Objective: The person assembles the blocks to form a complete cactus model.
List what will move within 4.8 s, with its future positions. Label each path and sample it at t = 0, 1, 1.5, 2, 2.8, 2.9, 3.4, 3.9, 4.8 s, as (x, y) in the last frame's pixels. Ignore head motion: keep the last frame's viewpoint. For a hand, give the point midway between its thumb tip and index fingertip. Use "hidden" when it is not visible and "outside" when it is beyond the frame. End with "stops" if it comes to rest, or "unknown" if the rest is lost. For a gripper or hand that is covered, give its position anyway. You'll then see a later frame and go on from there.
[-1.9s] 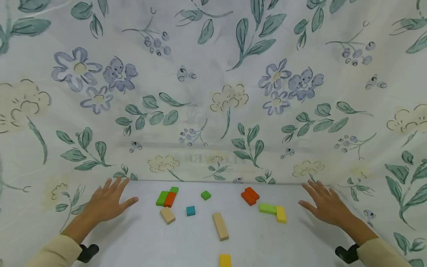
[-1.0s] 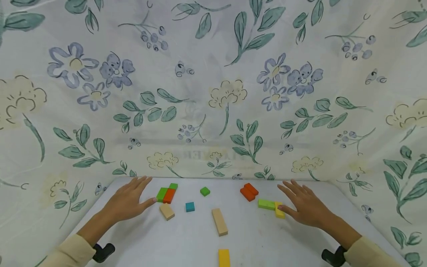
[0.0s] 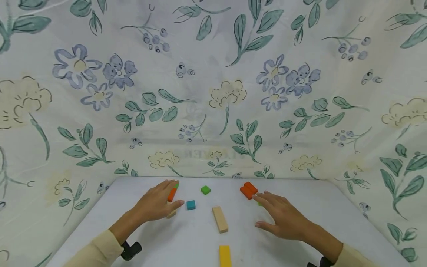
left hand: (176, 192) (206, 205) (212, 211) (215, 216) (219, 221) stops
right hand: (249, 211) (223, 237) (219, 247) (220, 256) (220, 263) (220, 263) (222, 259) stops

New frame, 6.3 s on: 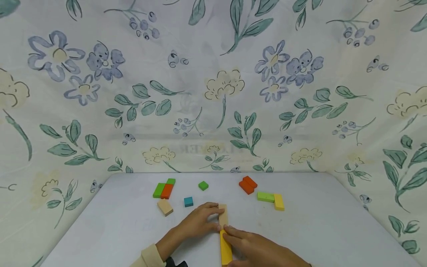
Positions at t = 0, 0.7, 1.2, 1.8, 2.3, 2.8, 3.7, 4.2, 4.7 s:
left hand: (219, 219) (220, 221) (219, 226) (221, 233) stops
right hand: (219, 253) (220, 253) (219, 255) (222, 255) (223, 248) (230, 232) (255, 202) (254, 203) (248, 202)

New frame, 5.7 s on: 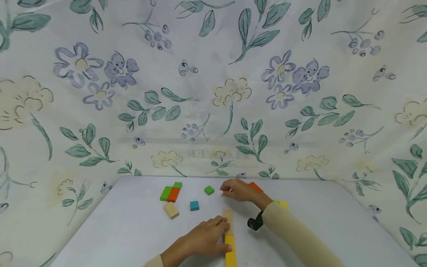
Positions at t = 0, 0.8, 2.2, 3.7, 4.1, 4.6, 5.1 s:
small green square block: (209, 191) (209, 191) (228, 194) (229, 206) stops
right hand: (217, 194) (208, 191) (224, 195) (224, 207) stops

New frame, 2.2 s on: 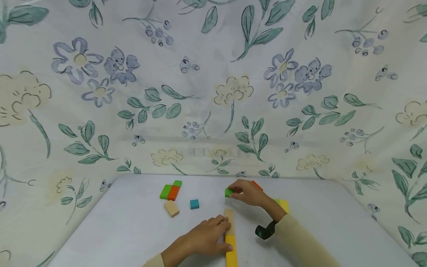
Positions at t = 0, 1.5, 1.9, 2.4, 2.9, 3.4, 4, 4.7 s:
small green square block: (229, 193) (229, 205) stops
right hand: (224, 194) (224, 206) stops

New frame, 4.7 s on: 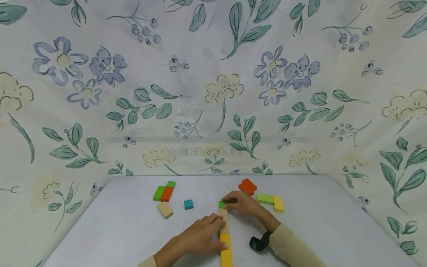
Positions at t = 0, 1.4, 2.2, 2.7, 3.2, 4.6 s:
short yellow block: (278, 204) (278, 204) (278, 204) (278, 205) (279, 210) (272, 212)
right hand: (218, 204) (255, 193) (273, 200) (276, 205) (276, 213) (268, 216)

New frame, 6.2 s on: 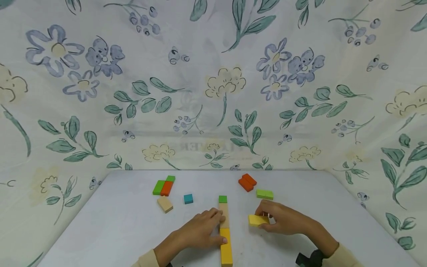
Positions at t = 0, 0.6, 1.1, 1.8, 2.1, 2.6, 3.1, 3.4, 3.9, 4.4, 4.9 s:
short yellow block: (259, 220) (253, 223) (250, 224) (245, 228) (244, 228) (244, 229) (242, 229) stops
right hand: (253, 224) (247, 226) (245, 228) (239, 231) (238, 231) (238, 231) (236, 231) stops

